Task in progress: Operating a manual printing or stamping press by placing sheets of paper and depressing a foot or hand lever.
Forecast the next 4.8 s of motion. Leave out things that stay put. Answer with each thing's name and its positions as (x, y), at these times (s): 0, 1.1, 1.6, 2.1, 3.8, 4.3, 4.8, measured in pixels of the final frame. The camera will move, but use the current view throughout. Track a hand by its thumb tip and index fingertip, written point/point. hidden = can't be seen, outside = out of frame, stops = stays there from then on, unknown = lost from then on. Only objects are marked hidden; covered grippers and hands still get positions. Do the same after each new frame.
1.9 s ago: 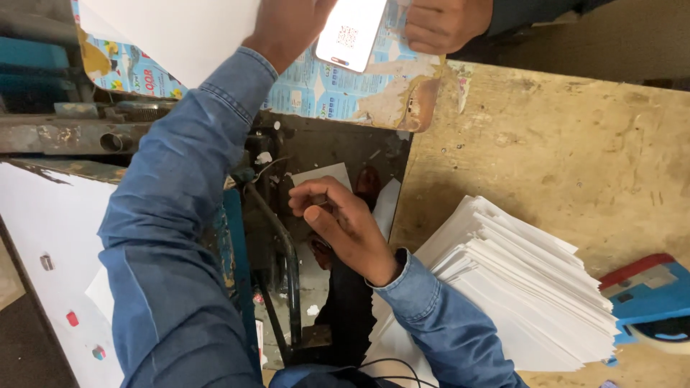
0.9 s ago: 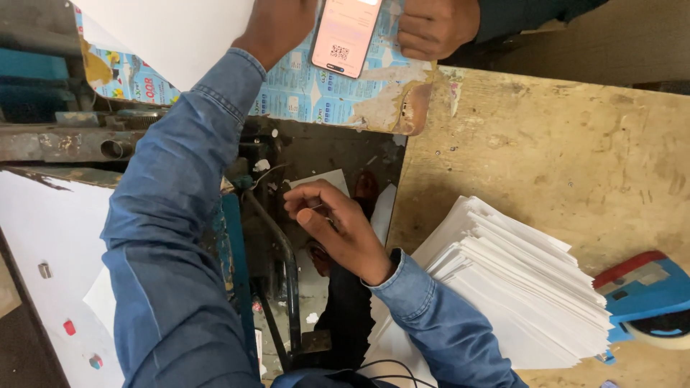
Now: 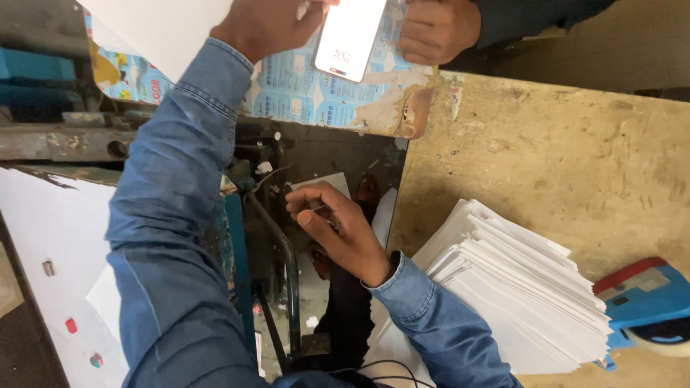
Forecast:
right hand: (302, 218)/(292, 199) (300, 221)/(291, 201) (301, 220)/(293, 200) (305, 221)/(297, 202) (333, 187)/(317, 186) (335, 201)/(313, 158) (318, 189)/(301, 180)

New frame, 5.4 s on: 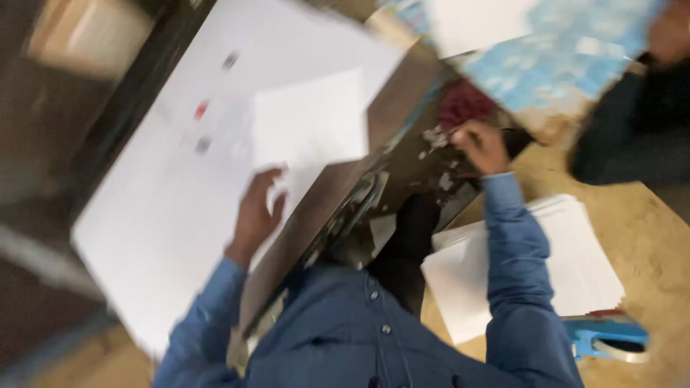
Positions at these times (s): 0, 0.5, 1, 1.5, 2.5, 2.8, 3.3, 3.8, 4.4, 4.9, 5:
white paper sheet: (310, 121) (312, 127) (303, 164) outside (332, 10) stops
white paper sheet: hidden hidden hidden hidden hidden hidden (471, 210) (470, 191) (232, 147) (223, 148) (222, 145)
left hand: (282, 193)/(281, 170) (276, 150)/(252, 123) (274, 185)/(249, 163) (258, 189)/(238, 169) (369, 236)/(358, 204) (441, 247)/(419, 205) (440, 254)/(432, 234) (400, 224)/(400, 199) (180, 187)/(174, 187) (171, 198)/(166, 203) (171, 200)/(164, 202)
right hand: (455, 134)/(457, 140) (385, 223)/(384, 218) (362, 170)/(363, 159) (443, 10)/(447, 1) (455, 273)/(510, 237) (441, 272)/(473, 227) (454, 256)/(474, 232) (464, 238)/(503, 217) (391, 258)/(390, 236) (368, 254)/(359, 242) (371, 253)/(358, 243)

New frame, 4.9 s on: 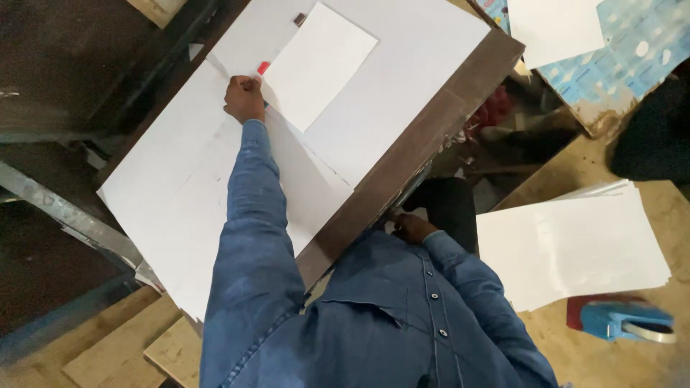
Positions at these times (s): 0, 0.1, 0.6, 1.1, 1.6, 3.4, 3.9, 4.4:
white paper sheet: (319, 67) (319, 63) (319, 60) (322, 62) (314, 65) hidden (332, 75) (332, 75)
left hand: (258, 79)/(250, 81) (255, 81)/(248, 79) (289, 83)/(275, 68) (291, 84)/(269, 72) (275, 86)/(255, 77) unknown
right hand: (394, 234)/(389, 221) (395, 236)/(386, 221) (399, 226)/(383, 216) (390, 234)/(383, 227) (387, 222)/(384, 215) (496, 252)/(513, 235) (496, 241)/(509, 225) (482, 237)/(490, 222)

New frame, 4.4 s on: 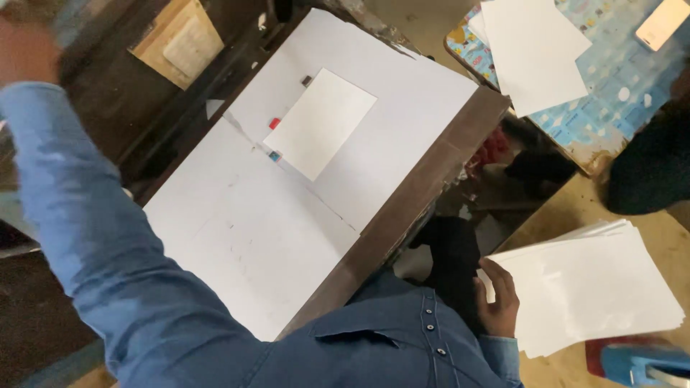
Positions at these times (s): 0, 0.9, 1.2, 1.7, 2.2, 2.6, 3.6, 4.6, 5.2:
right hand: (476, 277)/(483, 262) (432, 290)/(434, 276) (431, 282)/(430, 270) (430, 279)/(430, 274) (420, 299)/(422, 287) (445, 305)/(466, 264) (427, 290)/(436, 283) (438, 288)/(432, 273) (441, 286)/(442, 279)

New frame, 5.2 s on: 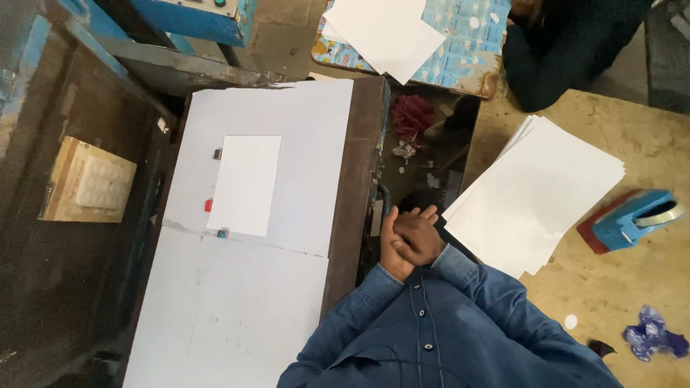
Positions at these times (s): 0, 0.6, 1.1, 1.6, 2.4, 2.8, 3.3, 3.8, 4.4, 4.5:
left hand: (389, 209)/(418, 206) (394, 209)/(391, 207) (402, 205)/(399, 208) (379, 202)/(402, 195) (394, 201)/(423, 204) (399, 207)/(413, 192) (416, 202)/(412, 195) (408, 197)/(408, 186) (406, 207)/(405, 191) (412, 211)/(412, 195)
right hand: (396, 245)/(397, 238) (393, 250)/(392, 233) (384, 253)/(365, 218) (388, 249)/(377, 218) (389, 239)/(392, 224) (391, 248)/(375, 210) (377, 253)/(366, 215) (376, 250)/(362, 220) (383, 240)/(364, 213) (384, 240)/(365, 214)

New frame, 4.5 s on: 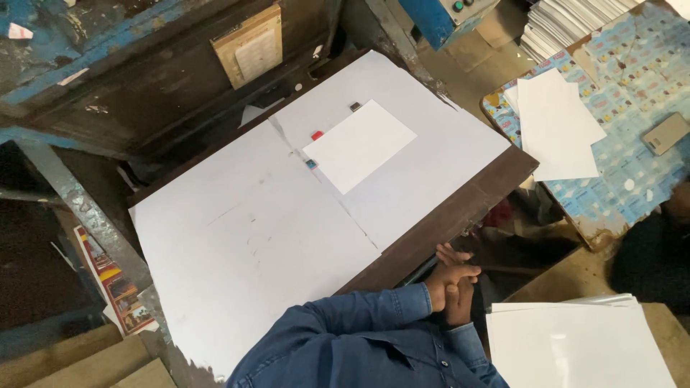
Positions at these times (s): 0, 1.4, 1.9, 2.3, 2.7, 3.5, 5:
left hand: (466, 283)/(477, 271) (451, 250)/(460, 247) (440, 244)/(455, 247) (450, 245)/(453, 254) (461, 247)/(452, 254) (461, 242)/(471, 247) (473, 268)/(479, 251)
right hand: (455, 283)/(445, 251) (459, 279)/(456, 249) (441, 307)/(438, 261) (442, 304)/(439, 267) (439, 299)/(442, 258) (447, 286)/(456, 254) (462, 266)/(463, 261)

